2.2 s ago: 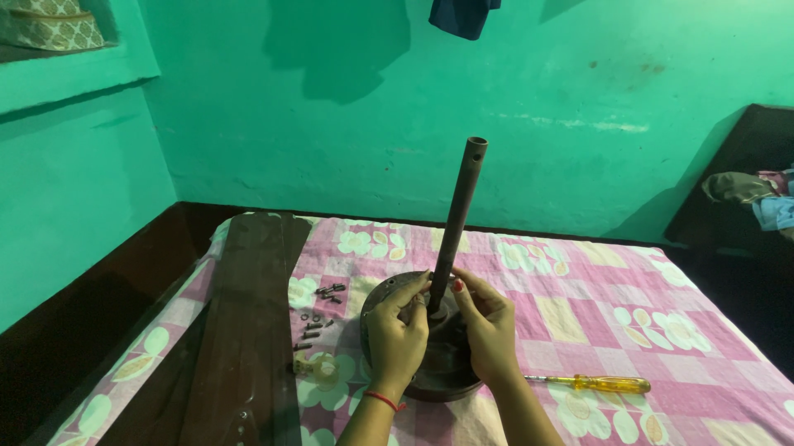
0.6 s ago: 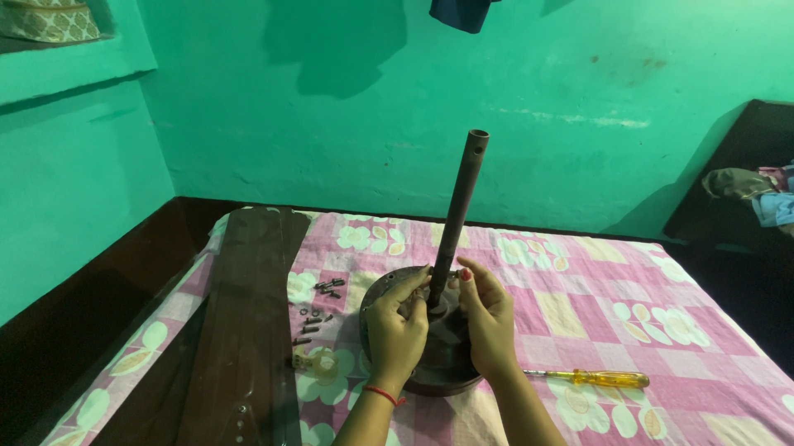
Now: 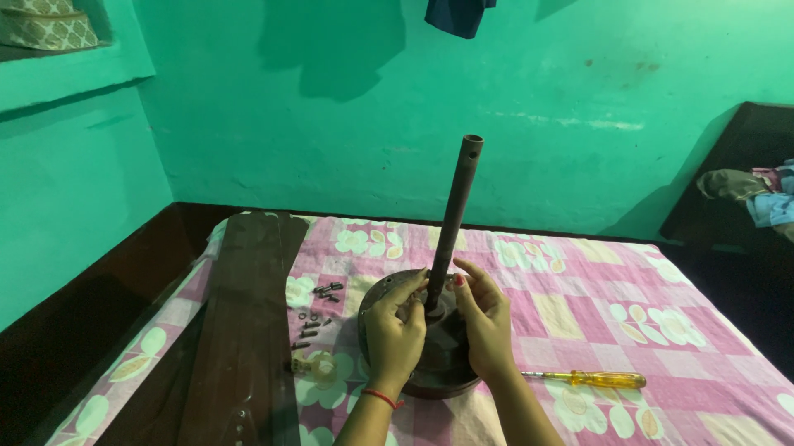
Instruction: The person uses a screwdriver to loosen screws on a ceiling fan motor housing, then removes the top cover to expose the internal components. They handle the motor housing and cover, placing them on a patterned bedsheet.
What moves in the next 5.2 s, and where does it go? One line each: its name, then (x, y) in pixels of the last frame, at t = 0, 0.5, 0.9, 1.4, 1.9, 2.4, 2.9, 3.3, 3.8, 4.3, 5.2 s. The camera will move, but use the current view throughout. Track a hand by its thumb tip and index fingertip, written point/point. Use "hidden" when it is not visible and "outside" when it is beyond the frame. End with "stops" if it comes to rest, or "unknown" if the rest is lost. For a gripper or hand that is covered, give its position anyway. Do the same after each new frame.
left hand: (417, 295)/(427, 269) (417, 293)/(425, 270) (430, 296)/(425, 256) (397, 275)/(418, 273) (401, 249)/(418, 256) (427, 268)/(430, 290) (428, 272)/(434, 291) (429, 270)/(433, 293) (430, 270)/(432, 294) (428, 271)/(430, 297) (394, 271)/(393, 267)
right hand: (458, 283)/(452, 266) (457, 280)/(447, 273) (461, 277)/(446, 270) (455, 278)/(441, 278) (453, 280)/(441, 281) (459, 279)/(446, 278) (460, 278)/(448, 279) (462, 278)/(451, 273) (461, 272)/(447, 283) (457, 276)/(446, 282) (466, 280)/(463, 269)

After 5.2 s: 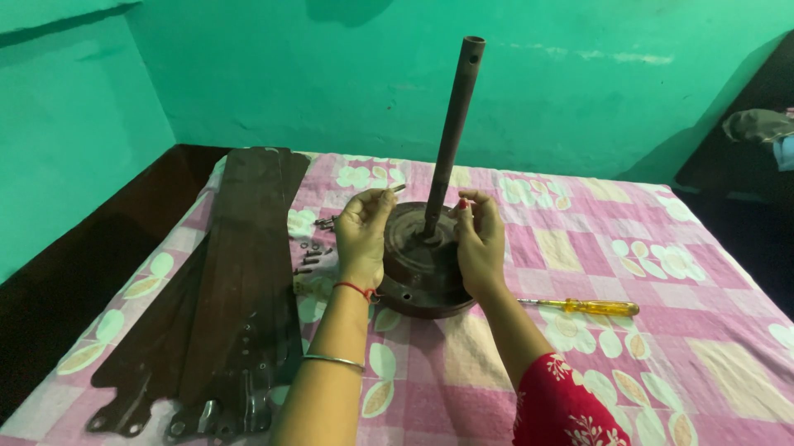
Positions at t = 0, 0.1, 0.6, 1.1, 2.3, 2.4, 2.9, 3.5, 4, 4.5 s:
small metal bolt: (397, 188) (391, 191) (345, 178) (291, 163) (288, 244) (289, 243) (279, 234) (280, 235) hidden hidden
small metal nut: (468, 201) (460, 204) (473, 207) (389, 133) (328, 232) (329, 234) hidden hidden hidden hidden
left hand: (389, 196)/(388, 192) (386, 195)/(383, 195) (372, 202)/(366, 203) (274, 152)/(270, 154) (286, 249)/(284, 243) (284, 247)/(283, 241) (278, 238)/(278, 232) (276, 238)/(276, 233) (284, 241)/(283, 236) (300, 260)/(295, 242)
right hand: (462, 205)/(459, 195) (454, 208)/(454, 200) (473, 211)/(479, 199) (391, 142)/(388, 126) (336, 236)/(329, 230) (336, 237)/(328, 231) (335, 236)/(327, 234) (315, 240)/(314, 235) (308, 241)/(307, 227) (443, 305)/(433, 255)

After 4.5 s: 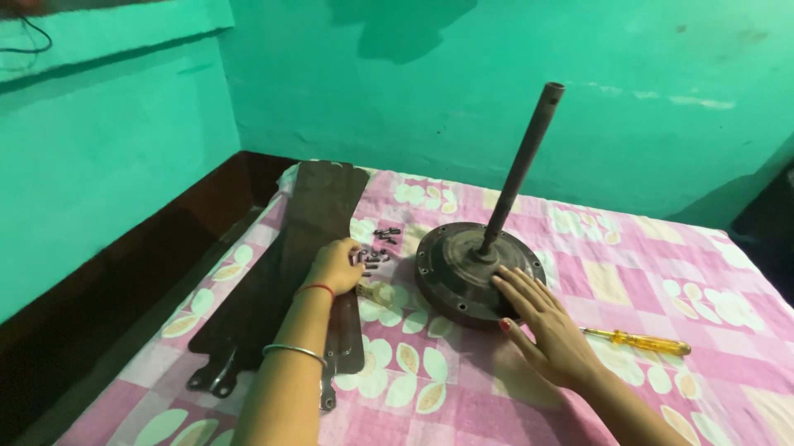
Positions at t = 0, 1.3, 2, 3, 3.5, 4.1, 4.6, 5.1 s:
fan motor top cover with stator and downrod: (479, 264) (478, 264) (477, 268) (579, 263) (569, 272) (611, 272) (607, 266) (614, 265)
round fan motor housing with silver ring: (471, 322) (471, 322) (465, 325) (486, 275) stops
left hand: (362, 266)/(359, 248) (414, 249)/(422, 235) (409, 251)/(427, 237) (424, 240)/(419, 232) (457, 248)/(450, 228) (498, 254)/(486, 232) (580, 209)/(561, 186) (695, 226)/(671, 194)
right hand: (503, 321)/(497, 273) (480, 202)/(478, 228) (493, 190)/(491, 220) (679, 234)/(658, 252) (667, 254)/(641, 268) (664, 249)/(627, 234) (690, 260)/(625, 227) (661, 256)/(621, 238)

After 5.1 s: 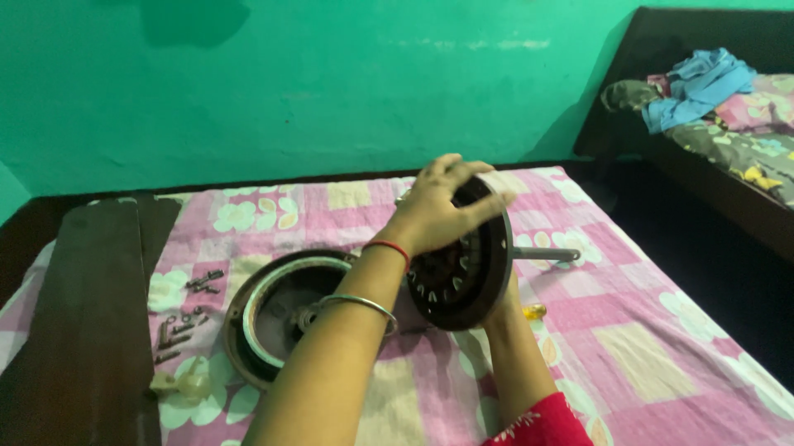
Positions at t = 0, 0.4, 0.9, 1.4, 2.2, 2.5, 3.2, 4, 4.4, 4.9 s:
fan motor top cover with stator and downrod: (459, 253) (452, 257) (440, 245) (428, 237) (422, 229) (431, 228) (445, 234) (434, 238) stops
left hand: (510, 204)/(488, 168) (506, 211)/(476, 181) (476, 185)/(444, 164) (408, 178)/(415, 161) (385, 176)/(382, 168) (374, 178)/(380, 175) (470, 257)/(418, 184) (487, 259)/(372, 205) (428, 269)/(465, 206) (480, 240)/(354, 213)
right hand: (501, 228)/(464, 218) (485, 230)/(456, 228) (504, 172)/(487, 169) (455, 160)/(455, 190) (437, 154)/(435, 173) (438, 151)/(442, 175) (461, 158)/(447, 183) (447, 163)/(437, 195) (453, 160)/(442, 192) (452, 162)/(435, 189)

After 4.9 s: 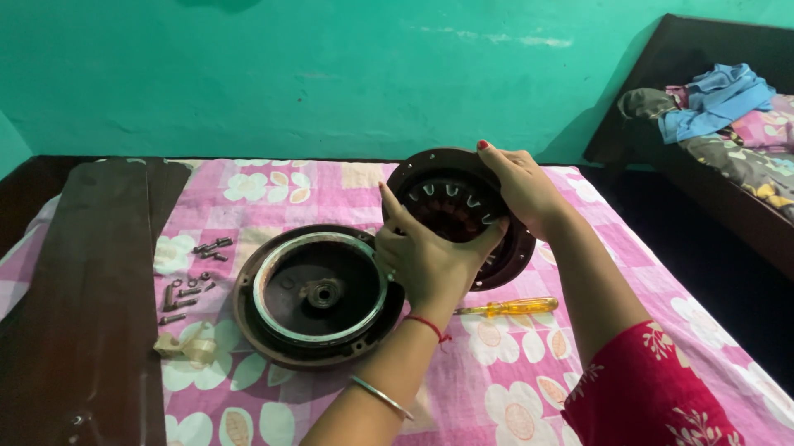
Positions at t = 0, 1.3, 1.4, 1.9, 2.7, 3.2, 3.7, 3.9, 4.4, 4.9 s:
fan motor top cover with stator and downrod: (459, 219) (470, 215) (476, 212) (497, 214) (491, 216) (493, 218) (499, 216) (499, 217) (503, 221) (506, 221)
left hand: (507, 225)/(378, 187) (425, 189)/(395, 170) (410, 181)/(405, 177) (416, 193)/(418, 194) (425, 198)/(424, 198) (428, 200)/(423, 199) (430, 200)/(426, 198) (430, 201)/(423, 196) (430, 204)/(428, 201) (432, 203)/(428, 203)
right hand: (482, 144)/(461, 172) (499, 210)/(552, 167) (456, 251)/(503, 190) (456, 277)/(501, 212) (487, 245)/(493, 232) (488, 249)/(491, 234) (454, 263)/(468, 218) (463, 270)/(458, 235) (509, 279)/(509, 246) (530, 250)/(564, 200)

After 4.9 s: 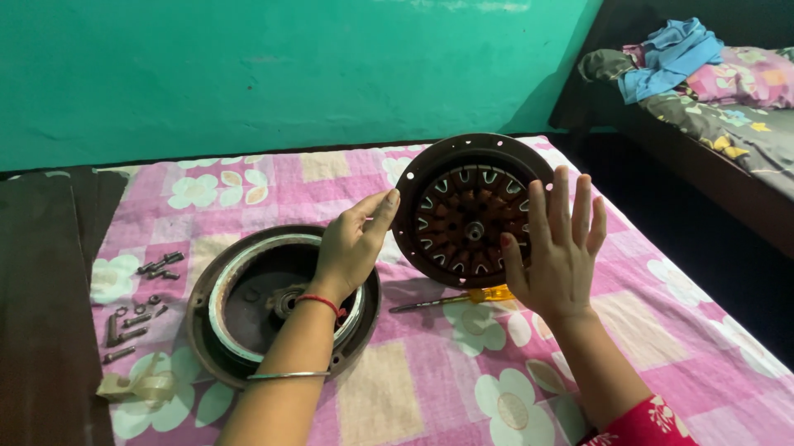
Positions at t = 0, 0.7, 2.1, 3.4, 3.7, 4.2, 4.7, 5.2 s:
round fan motor housing with silver ring: (284, 306) (284, 306) (280, 315) (234, 379) (216, 377) (253, 319) (287, 272) (300, 302)
left hand: (396, 196)/(394, 193) (395, 194)/(399, 198) (216, 302)/(196, 269) (110, 311)/(155, 322) (101, 314)/(141, 326) (107, 304)/(177, 280) (153, 297)/(205, 259) (194, 291)/(224, 283)
right hand: (505, 235)/(536, 181) (484, 246)/(528, 202) (365, 295)/(359, 257) (319, 378)/(298, 414) (313, 377)/(298, 399) (336, 311)/(352, 270) (357, 250)/(381, 210) (346, 249)/(357, 257)

